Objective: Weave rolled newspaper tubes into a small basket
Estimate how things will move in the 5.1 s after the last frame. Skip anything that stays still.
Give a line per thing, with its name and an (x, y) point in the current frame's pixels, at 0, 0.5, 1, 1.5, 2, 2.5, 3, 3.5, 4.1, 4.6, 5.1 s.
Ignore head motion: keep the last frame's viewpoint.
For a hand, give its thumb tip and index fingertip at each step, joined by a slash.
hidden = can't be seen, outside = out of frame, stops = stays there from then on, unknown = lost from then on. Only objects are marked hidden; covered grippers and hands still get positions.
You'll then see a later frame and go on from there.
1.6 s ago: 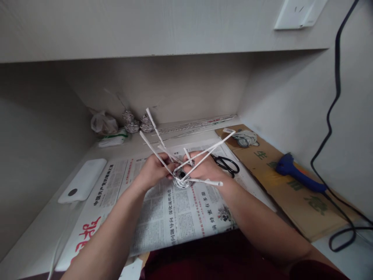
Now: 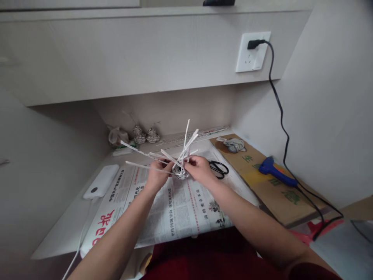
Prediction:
left hand: (177, 162)/(177, 164) (177, 153)/(173, 156) (176, 157)/(173, 159) (177, 156)/(172, 158) (177, 156)/(173, 159) (177, 160)/(176, 161) (176, 158)/(175, 159) (177, 158)/(176, 160) (174, 161)/(176, 159) (179, 160)/(177, 160) (180, 160)/(178, 161)
right hand: (182, 163)/(181, 164) (179, 155)/(180, 156) (179, 159)/(179, 158) (177, 156)/(181, 158) (180, 157)/(180, 160) (179, 157)/(179, 160) (177, 161)/(179, 160) (179, 158)/(181, 161) (180, 160)/(177, 162) (180, 157)/(181, 158) (181, 158)/(182, 160)

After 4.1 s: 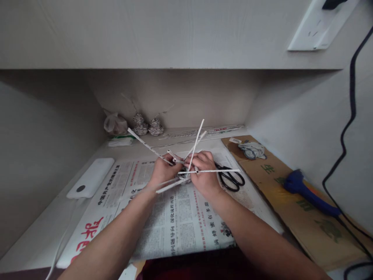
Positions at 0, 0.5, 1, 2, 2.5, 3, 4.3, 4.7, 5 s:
left hand: (181, 164)/(182, 162) (187, 165)/(185, 164) (188, 165)/(185, 165) (190, 166)/(188, 164) (187, 163)/(186, 163) (188, 165)/(186, 161) (184, 163)/(182, 163) (188, 164)/(185, 163) (188, 165)/(186, 163)
right hand: (189, 165)/(185, 167) (189, 161)/(189, 162) (190, 162)/(191, 164) (192, 166)/(187, 162) (192, 166)/(186, 154) (195, 169)/(184, 157) (188, 163)/(188, 164) (191, 160)/(191, 162) (192, 157)/(193, 162)

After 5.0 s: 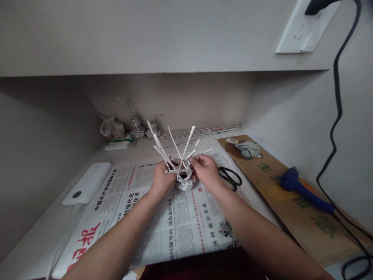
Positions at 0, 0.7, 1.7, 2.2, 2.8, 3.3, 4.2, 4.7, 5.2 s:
right hand: (188, 158)/(190, 164) (187, 160)/(188, 164) (188, 168)/(185, 162) (186, 165)/(184, 165) (184, 170)/(177, 171) (187, 164)/(185, 165) (188, 167)/(184, 162) (185, 163)/(186, 168) (186, 163)/(185, 166)

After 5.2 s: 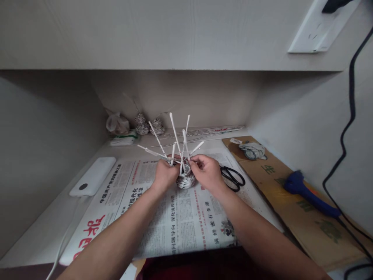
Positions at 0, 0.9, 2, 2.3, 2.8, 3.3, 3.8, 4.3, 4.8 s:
left hand: (184, 164)/(186, 159) (183, 164)/(187, 163) (186, 161)/(187, 160) (185, 164)/(185, 163) (186, 162)/(187, 159) (184, 164)/(187, 163) (180, 167)/(186, 166) stops
right hand: (190, 161)/(188, 164) (190, 159)/(191, 164) (192, 165)/(188, 160) (192, 166)/(187, 160) (192, 162)/(190, 158) (192, 164)/(191, 162) (191, 166)/(185, 167) (191, 162)/(192, 164) (190, 171)/(191, 168)

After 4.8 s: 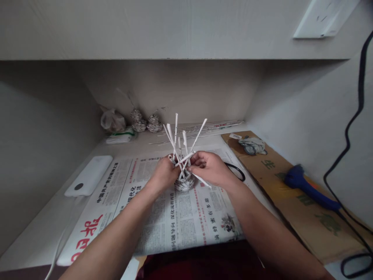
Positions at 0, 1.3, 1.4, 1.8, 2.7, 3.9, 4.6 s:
left hand: (184, 165)/(187, 165) (193, 172)/(195, 164) (192, 169)/(194, 168) (191, 161)/(190, 170) (186, 167)/(191, 167) (195, 169)/(192, 161) (191, 167)/(196, 165)

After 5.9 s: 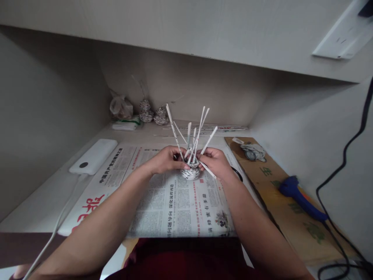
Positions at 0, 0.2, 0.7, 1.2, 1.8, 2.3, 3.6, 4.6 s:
woven newspaper basket with protruding tubes: (191, 166) (191, 167) (191, 166) (191, 166) (188, 160) (188, 158) (189, 160) (191, 160)
left hand: (190, 168)/(190, 160) (191, 168)/(190, 165) (186, 158)/(186, 152) (188, 163)/(190, 158) (192, 164)/(191, 147) (190, 160)/(191, 146) (193, 165)/(192, 144) (198, 164)/(192, 147)
right hand: (195, 155)/(195, 154) (194, 156)/(194, 155) (195, 156)/(194, 154) (195, 154)/(195, 153) (196, 152)/(196, 151) (198, 156)/(195, 149) (198, 152)/(199, 153) (213, 140)/(211, 146)

